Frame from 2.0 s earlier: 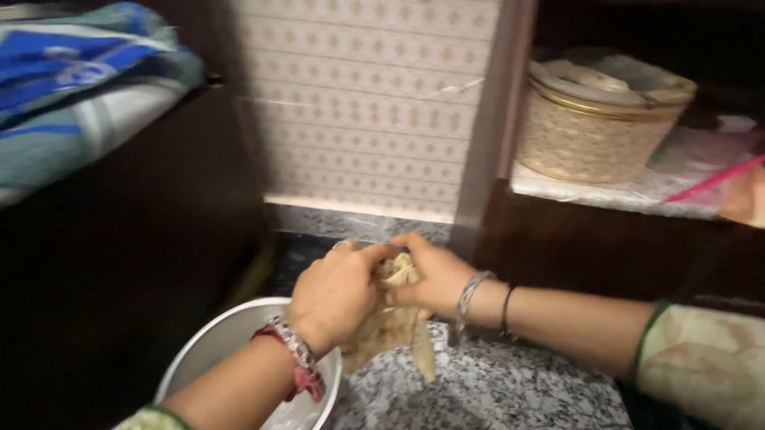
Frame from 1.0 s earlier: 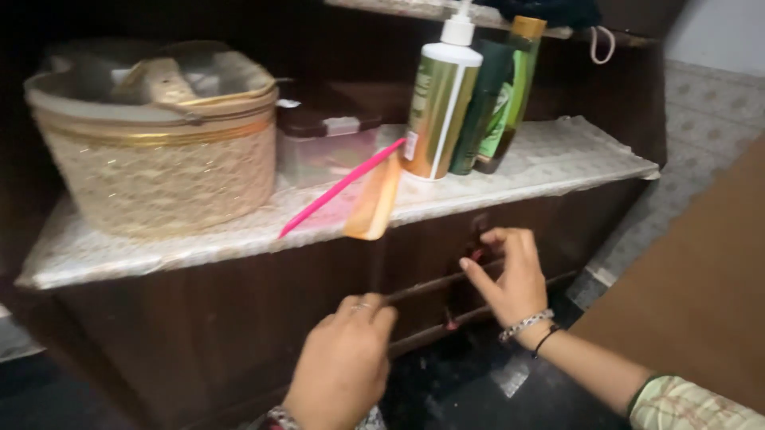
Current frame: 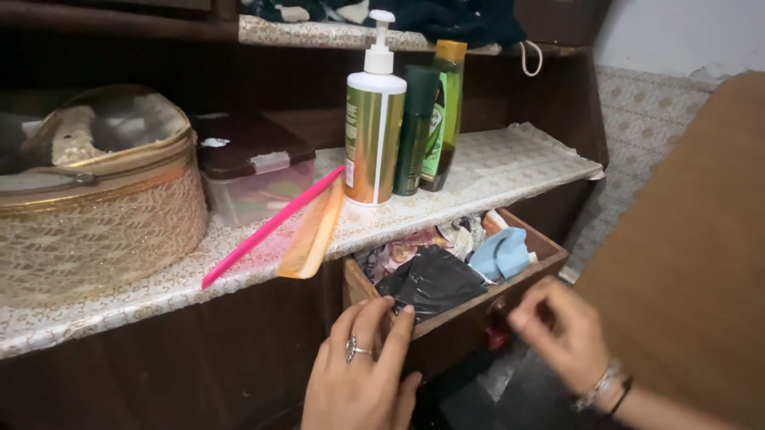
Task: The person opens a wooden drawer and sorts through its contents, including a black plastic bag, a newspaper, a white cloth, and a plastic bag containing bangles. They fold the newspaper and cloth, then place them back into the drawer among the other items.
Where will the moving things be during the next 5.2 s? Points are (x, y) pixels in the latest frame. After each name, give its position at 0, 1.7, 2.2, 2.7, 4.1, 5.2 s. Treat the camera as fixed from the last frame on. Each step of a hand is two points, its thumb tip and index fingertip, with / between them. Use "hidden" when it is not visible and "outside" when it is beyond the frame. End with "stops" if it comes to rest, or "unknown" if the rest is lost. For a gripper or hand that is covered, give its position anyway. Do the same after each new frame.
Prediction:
wooden drawer: (454, 293) (503, 359) outside outside outside outside
black plastic bag: (430, 281) (430, 281) (430, 281) (430, 281) outside outside
crumpled newspaper sheet: (418, 245) (418, 245) (418, 245) (418, 245) outside outside
right hand: (517, 317)/(527, 313) (598, 328)/(605, 317) outside outside outside outside

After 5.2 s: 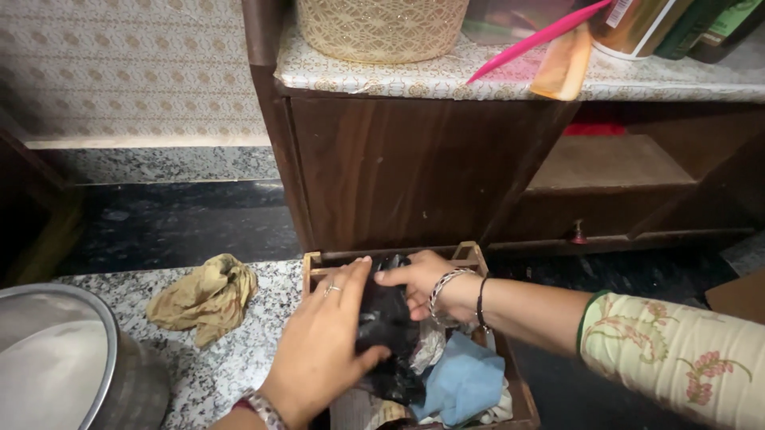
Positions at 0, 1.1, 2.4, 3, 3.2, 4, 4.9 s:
black plastic bag: (388, 328) (346, 290) (376, 329) (405, 212) (473, 148) (674, 185) (572, 165)
light blue cloth: (463, 380) (463, 380) (388, 289) (382, 146) (445, 61) (724, 129) (575, 130)
left hand: (384, 354)/(365, 254) (329, 289)/(334, 271) (370, 295)/(366, 273) (381, 168)/(378, 158) (436, 113)/(440, 88) (672, 197)/(668, 113) (573, 264)/(552, 194)
right hand: (379, 273)/(388, 282) (345, 278)/(371, 262) (380, 271)/(374, 261) (405, 208)/(395, 124) (500, 103)/(467, 19) (721, 170)/(764, 139) (564, 189)/(584, 110)

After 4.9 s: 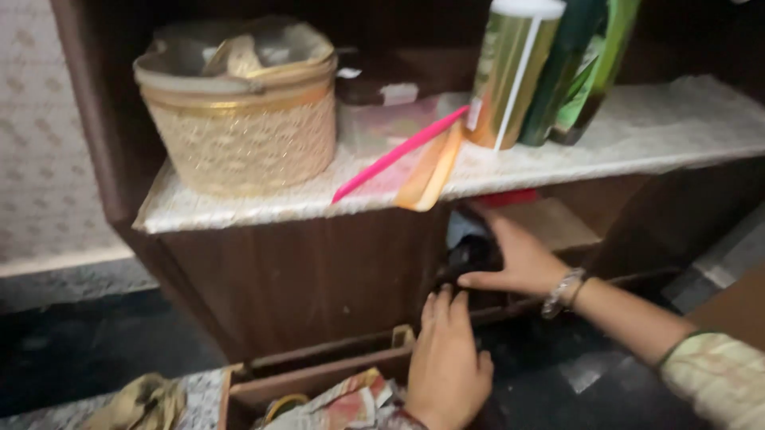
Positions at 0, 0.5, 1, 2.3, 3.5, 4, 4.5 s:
crumpled newspaper sheet: (347, 406) outside outside (304, 375) (292, 414) (305, 411) (313, 391)
left hand: (483, 360)/(453, 291) outside/(368, 381) outside/(295, 421) (191, 379)/(185, 374) (222, 426)/(260, 397) outside/(280, 406) outside/(247, 400)
right hand: (465, 283)/(470, 206) (428, 418)/(418, 382) outside/(360, 394) (363, 339)/(381, 346) outside (349, 350)/(336, 370) (388, 354)/(380, 347)

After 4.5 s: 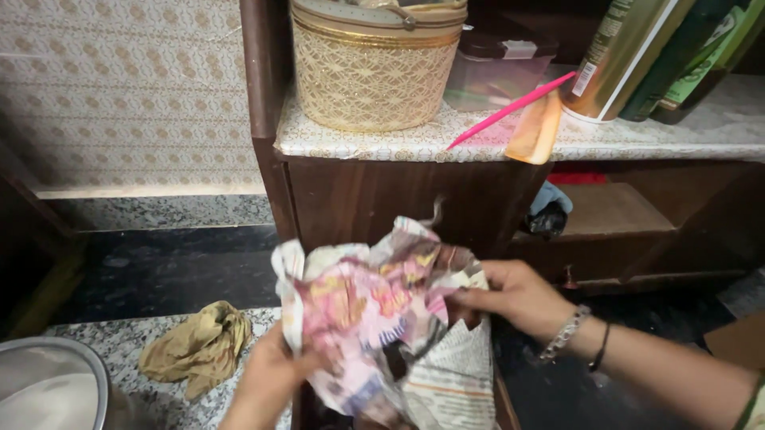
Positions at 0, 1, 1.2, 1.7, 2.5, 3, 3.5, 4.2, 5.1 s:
crumpled newspaper sheet: (382, 322) (406, 304) (397, 310) (384, 354) (379, 380) (354, 343) (375, 307) (376, 325) (360, 326)
left hand: (329, 353)/(324, 319) (285, 317)/(283, 271) (255, 291)/(260, 280) (221, 291)/(233, 295) (270, 301)/(264, 311) (157, 297)/(227, 288) (301, 309)/(336, 304) (294, 325)/(299, 318) (293, 345)/(285, 284)
right hand: (462, 298)/(451, 292) (525, 299)/(516, 255) (534, 290)/(528, 257) (524, 351)/(494, 305) (436, 354)/(427, 272) (410, 282)/(407, 284) (424, 261)/(448, 254) (420, 265)/(428, 276) (415, 236)/(406, 183)

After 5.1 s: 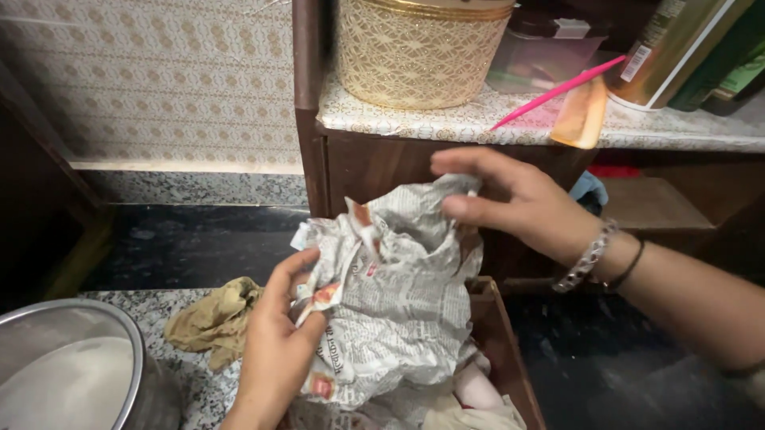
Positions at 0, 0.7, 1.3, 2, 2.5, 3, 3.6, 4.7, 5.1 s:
crumpled newspaper sheet: (388, 299) (399, 295) (428, 325) (395, 320) (403, 322) (379, 315) (403, 339) (452, 343) (386, 298)
left hand: (320, 314)/(315, 254) (301, 300)/(291, 281) (337, 294)/(348, 277) (328, 329)/(346, 325) (329, 319)/(340, 322) (294, 309)/(305, 309) (318, 269)/(289, 283) (388, 388)/(397, 334) (351, 326)/(337, 302)
right hand: (451, 211)/(440, 160) (493, 208)/(489, 196) (435, 280)/(417, 240) (467, 173)/(458, 160) (437, 297)/(441, 283) (477, 307)/(491, 234) (442, 347)/(420, 288) (498, 318)/(443, 293) (507, 231)/(449, 256)

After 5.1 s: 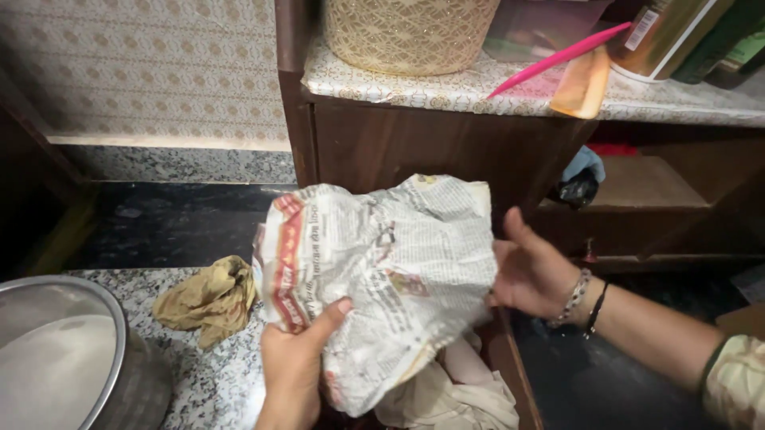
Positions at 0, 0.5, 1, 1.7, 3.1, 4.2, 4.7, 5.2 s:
crumpled newspaper sheet: (382, 281) (391, 292) (386, 275) (425, 307) (395, 316) (405, 312) (403, 315) (359, 250)
left hand: (345, 310)/(331, 285) (337, 315)/(353, 295) (348, 310)/(340, 287) (340, 259)/(298, 229) (358, 304)/(352, 281) (341, 296)/(299, 287) (367, 297)/(347, 216) (282, 278)/(292, 252)
right hand: (511, 212)/(448, 238) (460, 261)/(448, 264) (468, 243)/(441, 241) (484, 299)/(472, 277) (439, 282)/(436, 265) (465, 247)/(477, 242) (445, 236)/(433, 210) (495, 244)/(451, 208)

